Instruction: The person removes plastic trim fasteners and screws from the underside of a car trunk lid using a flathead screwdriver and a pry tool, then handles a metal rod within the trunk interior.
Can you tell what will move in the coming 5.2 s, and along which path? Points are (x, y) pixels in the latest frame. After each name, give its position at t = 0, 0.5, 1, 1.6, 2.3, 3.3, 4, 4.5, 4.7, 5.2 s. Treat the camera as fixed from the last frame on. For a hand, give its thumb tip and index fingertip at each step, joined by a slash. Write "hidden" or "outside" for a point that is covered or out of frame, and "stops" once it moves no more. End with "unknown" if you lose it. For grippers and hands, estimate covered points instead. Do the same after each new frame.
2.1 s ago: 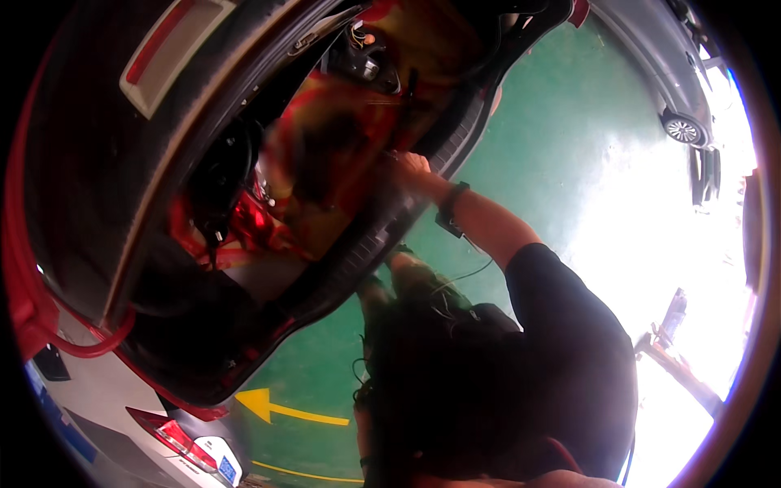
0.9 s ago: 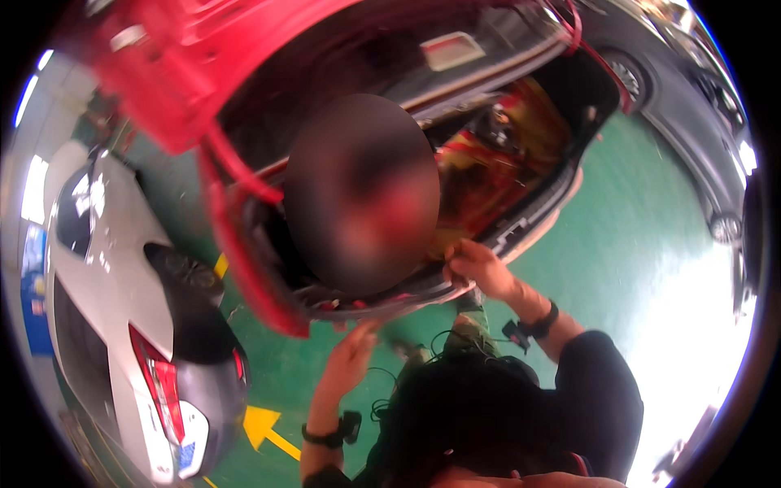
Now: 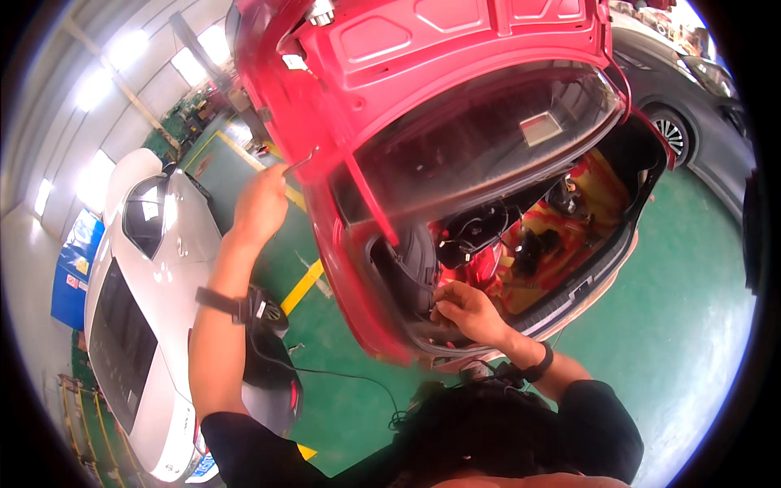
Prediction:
silver metal ring wrench: (293, 167) (299, 118) (303, 108) (308, 110) (311, 110) (305, 106) (327, 98) (338, 110) (321, 105) (338, 109)
left hand: (284, 176)/(285, 167) (299, 119)/(291, 126) (299, 104)/(290, 109) (309, 112)/(293, 114) (310, 112)/(294, 114) (332, 106)/(322, 101) (338, 94)/(349, 114) (342, 96)/(346, 109) (337, 95)/(347, 112) (364, 101)/(364, 109)
right hand: (441, 305)/(435, 299) (464, 286)/(459, 283) (390, 204)/(389, 203) (326, 100)/(340, 122) (328, 102)/(336, 118) (283, 93)/(298, 94) (205, 112)/(224, 108) (231, 133)/(253, 141) (215, 90)/(233, 110) (221, 107)/(235, 123)

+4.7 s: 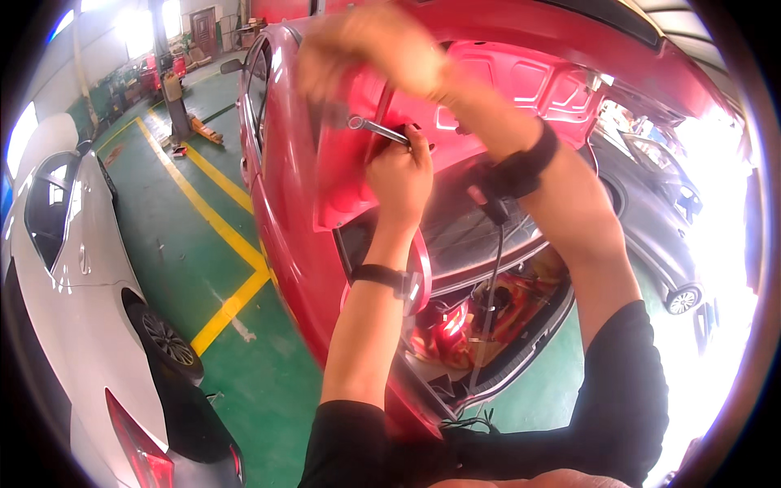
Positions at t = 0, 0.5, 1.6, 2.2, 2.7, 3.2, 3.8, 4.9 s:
silver metal ring wrench: (382, 131) (378, 140) hidden (384, 144) (385, 153) (386, 163) hidden (373, 188)
left hand: (419, 128)/(414, 152) (419, 143)/(410, 151) (391, 147)/(360, 150) (379, 156)/(358, 165) (400, 188)/(400, 183) (376, 170)/(369, 172) (399, 130)/(384, 122) (367, 192)/(350, 198)
right hand: (316, 24)/(313, 80) (302, 62)/(304, 109) (408, 133)/(402, 158) (409, 135)/(391, 155) (418, 151)/(412, 169) (415, 147)/(396, 158) (415, 145)/(401, 155) (400, 185)/(397, 189)

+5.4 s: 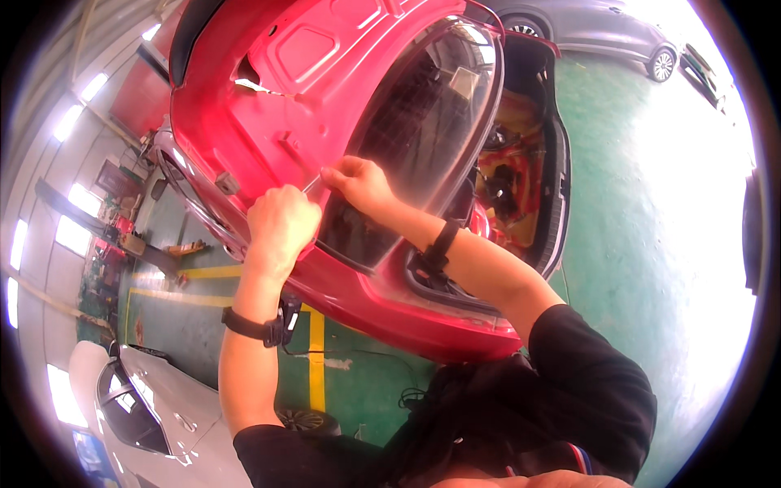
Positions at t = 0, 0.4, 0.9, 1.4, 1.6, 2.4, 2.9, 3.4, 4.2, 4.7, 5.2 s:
silver metal ring wrench: (307, 188) (297, 200) (300, 197) (303, 195) (305, 193) (314, 186) (316, 183) (314, 185) (313, 182) (312, 179) (300, 186)
left hand: (304, 194)/(292, 207) (309, 98)/(287, 152) (336, 150)/(341, 143) (306, 159)/(328, 110) (341, 203)/(348, 165) (333, 192)/(322, 141) (315, 189)/(308, 198) (311, 190)/(307, 199) (327, 194)/(327, 191) (307, 186)/(297, 196) (300, 191)/(294, 200)
right hand: (324, 171)/(329, 177) (322, 173)/(339, 195) (321, 178)/(335, 195) (321, 175)/(335, 195) (330, 173)/(338, 190) (325, 167)/(342, 194) (325, 171)/(343, 200) (324, 171)/(343, 200) (325, 170)/(339, 195) (323, 170)/(339, 193) (313, 176)/(325, 195)

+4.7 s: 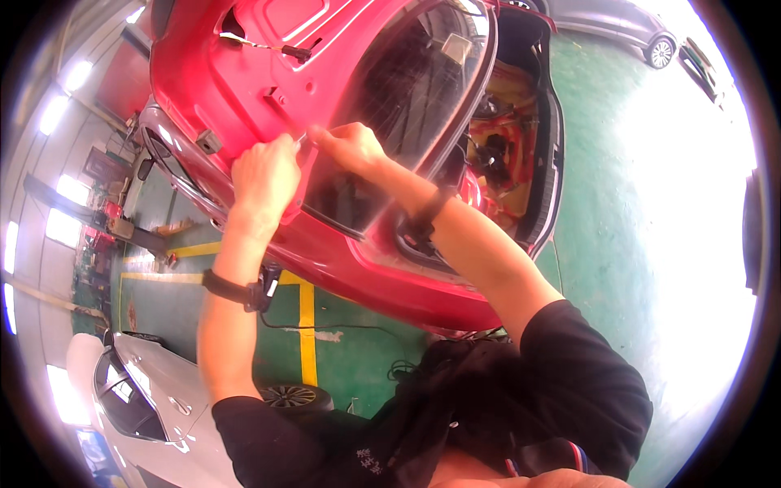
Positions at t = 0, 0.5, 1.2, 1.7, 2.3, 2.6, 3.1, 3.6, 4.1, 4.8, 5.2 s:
silver metal ring wrench: (299, 139) (286, 147) (292, 150) (302, 151) (299, 157) (296, 146) (293, 138) (300, 129) (298, 157) (306, 161) (291, 140)
left hand: (293, 146)/(284, 156) (287, 152)/(280, 162) (291, 156)/(286, 170) (303, 159)/(308, 158) (298, 167)/(291, 180) (291, 148)/(276, 165) (283, 137)/(262, 153) (289, 126)/(273, 127) (301, 172)/(298, 180) (306, 172)/(304, 183) (279, 146)/(266, 156)

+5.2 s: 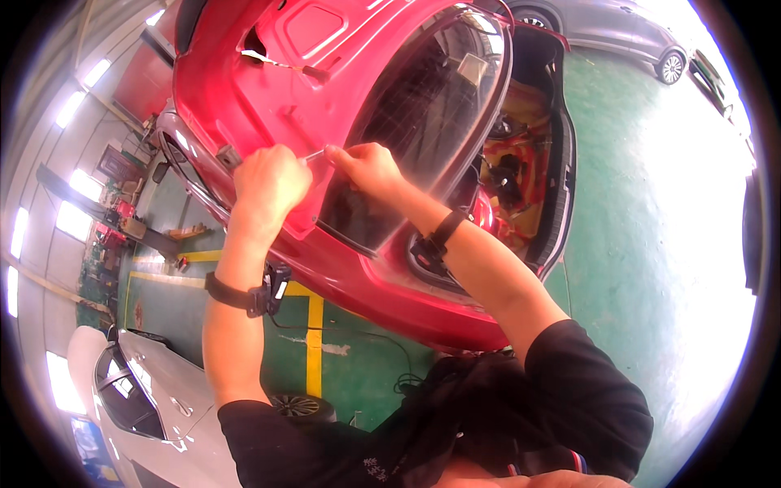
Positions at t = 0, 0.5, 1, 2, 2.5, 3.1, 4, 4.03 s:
silver metal ring wrench: (310, 157) (321, 173) (328, 178) (286, 135) (318, 148) (479, 232) (643, 258) (643, 255)
left hand: (298, 163)/(285, 172) (323, 186)/(318, 199) (327, 189)/(325, 195) (275, 150)/(265, 158) (323, 157)/(329, 156) (480, 281)/(484, 287) (628, 265)/(622, 246) (632, 260)/(627, 244)
right hand: (328, 148)/(346, 175) (329, 150)/(347, 173) (332, 149)/(344, 170) (337, 144)/(350, 173) (334, 145)/(341, 165) (481, 241)/(467, 260) (649, 268)/(643, 260) (650, 264)/(643, 256)

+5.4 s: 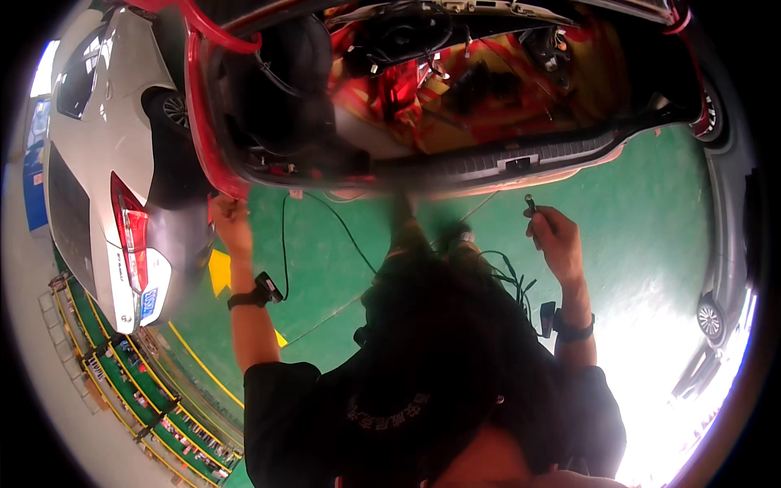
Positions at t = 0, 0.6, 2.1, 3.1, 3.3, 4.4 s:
left hand: (239, 201)/(233, 200) (330, 221)/(327, 215) (693, 128)/(690, 123) unknown
right hand: (536, 216)/(527, 214) (519, 212)/(515, 206) unknown

